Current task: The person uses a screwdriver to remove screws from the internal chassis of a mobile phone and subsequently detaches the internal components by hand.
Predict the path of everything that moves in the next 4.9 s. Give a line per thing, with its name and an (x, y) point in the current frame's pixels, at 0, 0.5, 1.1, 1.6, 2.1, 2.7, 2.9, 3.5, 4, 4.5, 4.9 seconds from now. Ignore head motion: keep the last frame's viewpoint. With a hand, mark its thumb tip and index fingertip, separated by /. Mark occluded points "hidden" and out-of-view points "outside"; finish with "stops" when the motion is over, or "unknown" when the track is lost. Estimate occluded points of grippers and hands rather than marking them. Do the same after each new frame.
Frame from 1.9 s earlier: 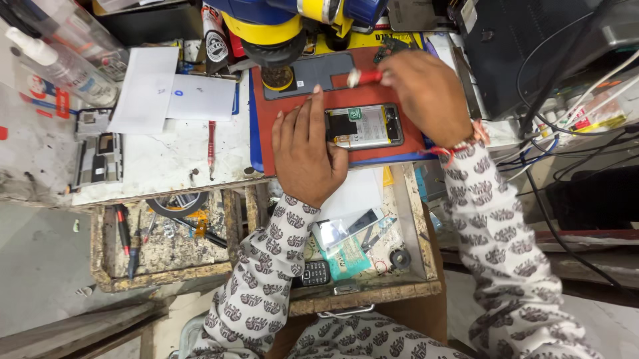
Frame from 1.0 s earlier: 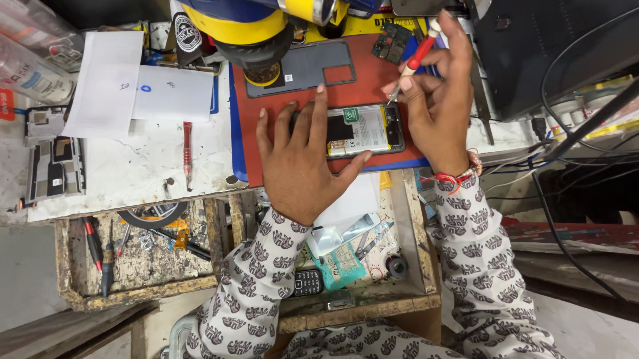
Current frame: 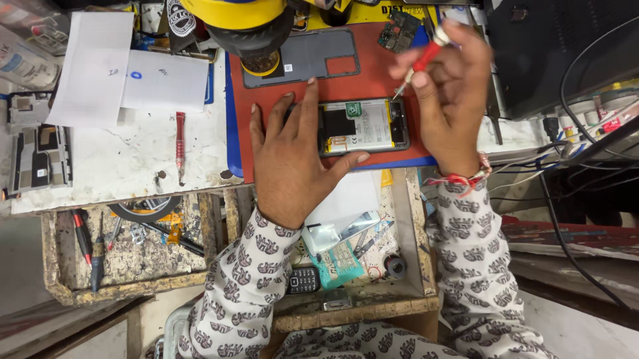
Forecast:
red and white precision screwdriver: (422, 62) (416, 62) (418, 59) (408, 57) (426, 56) (411, 60) (405, 69) (414, 73) (407, 67) (412, 63) (442, 49)
left hand: (369, 159)/(308, 80) (367, 162)/(312, 81) (361, 159)/(325, 104) (345, 156)/(325, 113) (384, 205)/(397, 189) (386, 195)/(382, 190) (381, 187)/(380, 180) (386, 216)/(388, 205) (382, 204)/(392, 188) (337, 165)/(315, 94) (380, 128)/(378, 97)
right hand: (412, 75)/(448, 28) (406, 82)/(438, 31) (390, 75)/(442, 15) (392, 78)/(430, 16) (411, 73)/(456, 10) (397, 78)/(430, 26) (395, 84)/(419, 44) (394, 84)/(439, 30) (383, 92)/(431, 32) (385, 87)/(434, 18) (415, 68)/(490, 9)

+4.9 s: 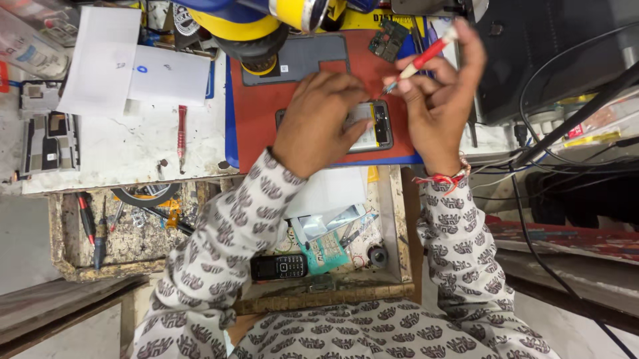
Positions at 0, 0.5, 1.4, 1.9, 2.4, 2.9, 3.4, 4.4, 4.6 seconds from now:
red and white precision screwdriver: (421, 60) (426, 64) (410, 73) (408, 77) (408, 77) (408, 74) (412, 75) (395, 81) (396, 83)
small round yellow tin: (260, 65) (260, 63) (276, 72) (292, 70) (261, 74) (225, 78) stops
grey phone back cover: (296, 60) (298, 52) (313, 74) (324, 77) stops
left hand: (367, 126)/(366, 99) (357, 96)/(343, 92) (363, 111)/(362, 96) (305, 88)/(282, 88) (267, 73)/(253, 78) (318, 83)/(309, 72) (381, 161)/(374, 103) (375, 165)/(357, 93) (375, 164)/(354, 94)
right hand: (398, 75)/(461, 29) (404, 80)/(467, 39) (396, 82)/(438, 46) (391, 86)/(427, 55) (397, 83)/(428, 51) (389, 91)/(433, 48) (397, 76)/(435, 48) (378, 84)/(410, 51) (378, 90)/(412, 59)

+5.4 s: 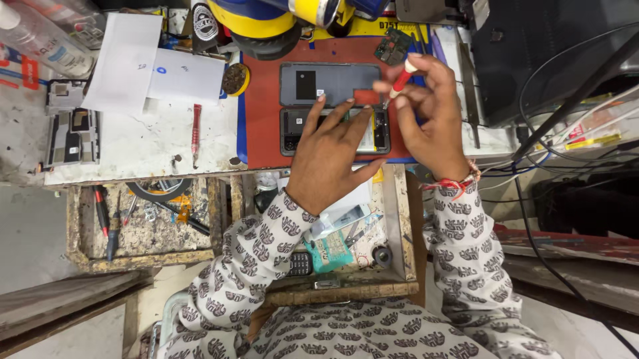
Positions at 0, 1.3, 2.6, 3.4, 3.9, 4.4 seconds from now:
red and white precision screwdriver: (400, 82) (442, 72) (417, 117) (376, 100) (377, 100) (381, 102)
left hand: (381, 160)/(365, 107) (376, 106)/(374, 99) (394, 132)/(398, 100) (381, 96)/(381, 75) (385, 97)/(383, 77) (387, 96)/(388, 77)
right hand: (397, 101)/(415, 57) (415, 81)/(479, 54) (407, 115)/(419, 107) outside outside outside

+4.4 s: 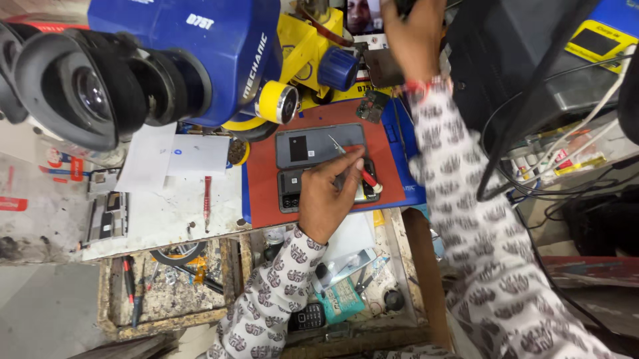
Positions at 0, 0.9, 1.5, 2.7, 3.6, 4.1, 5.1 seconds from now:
red and white precision screwdriver: (358, 168) (406, 137) (395, 146) (378, 153) (388, 151) (387, 151) (384, 155)
left hand: (362, 163)/(361, 146) (369, 192)/(353, 153) (378, 201)/(347, 175) (375, 200)/(352, 177) (374, 202)/(351, 180) (369, 200)/(350, 179) (365, 201)/(351, 181)
right hand: outside (414, 135)/(424, 117) (395, 141)/(415, 117) (368, 167)/(381, 137) (370, 157)/(401, 129) (371, 158)/(400, 126) (376, 166)/(402, 125)

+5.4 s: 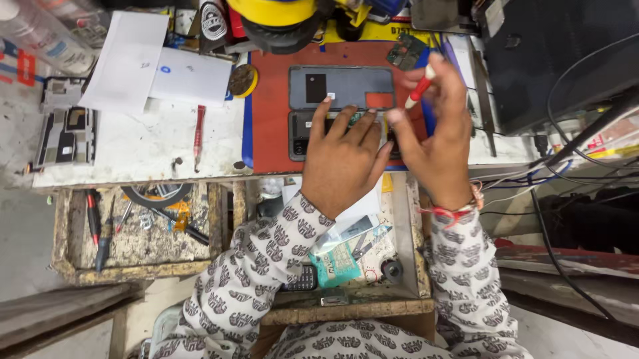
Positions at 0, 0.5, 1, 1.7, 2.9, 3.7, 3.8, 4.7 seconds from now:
red and white precision screwdriver: (416, 93) (419, 99) (408, 105) (445, 97) (439, 140) (443, 106) (443, 107) (423, 117)
left hand: (389, 146)/(373, 127) (379, 142)/(364, 128) (377, 141)/(365, 126) (385, 140)/(368, 122) (385, 148)/(373, 128) (397, 162)/(378, 127) stops
right hand: (393, 110)/(437, 61) (399, 105)/(448, 63) (395, 108)/(432, 74) (423, 101)/(494, 71) (434, 138)/(453, 143) (428, 106)/(486, 81) (426, 108)/(484, 83) (400, 131)/(447, 100)

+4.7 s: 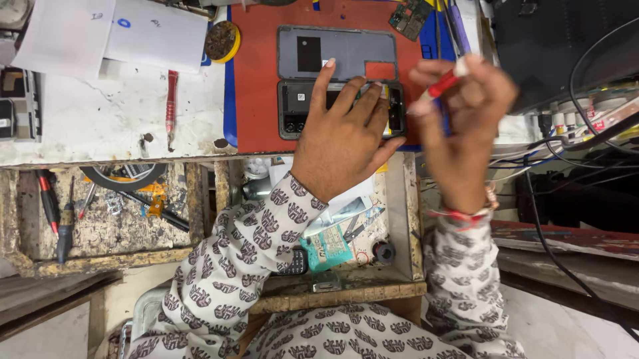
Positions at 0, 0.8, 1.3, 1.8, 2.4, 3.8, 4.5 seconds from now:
red and white precision screwdriver: (437, 89) (446, 86) (451, 81) (447, 84) (447, 79) (468, 107) (451, 115)
left hand: (400, 141)/(379, 102) (397, 142)/(387, 94) (401, 137)/(401, 59) (403, 139)/(401, 60) (401, 137)/(397, 62) (396, 128)/(393, 98) (400, 138)/(394, 105)
right hand: (408, 105)/(470, 69) (416, 94)/(476, 45) (416, 91)/(484, 39) (423, 98)/(478, 46) (416, 102)/(482, 47) (445, 110)/(525, 87) (421, 123)/(490, 99)

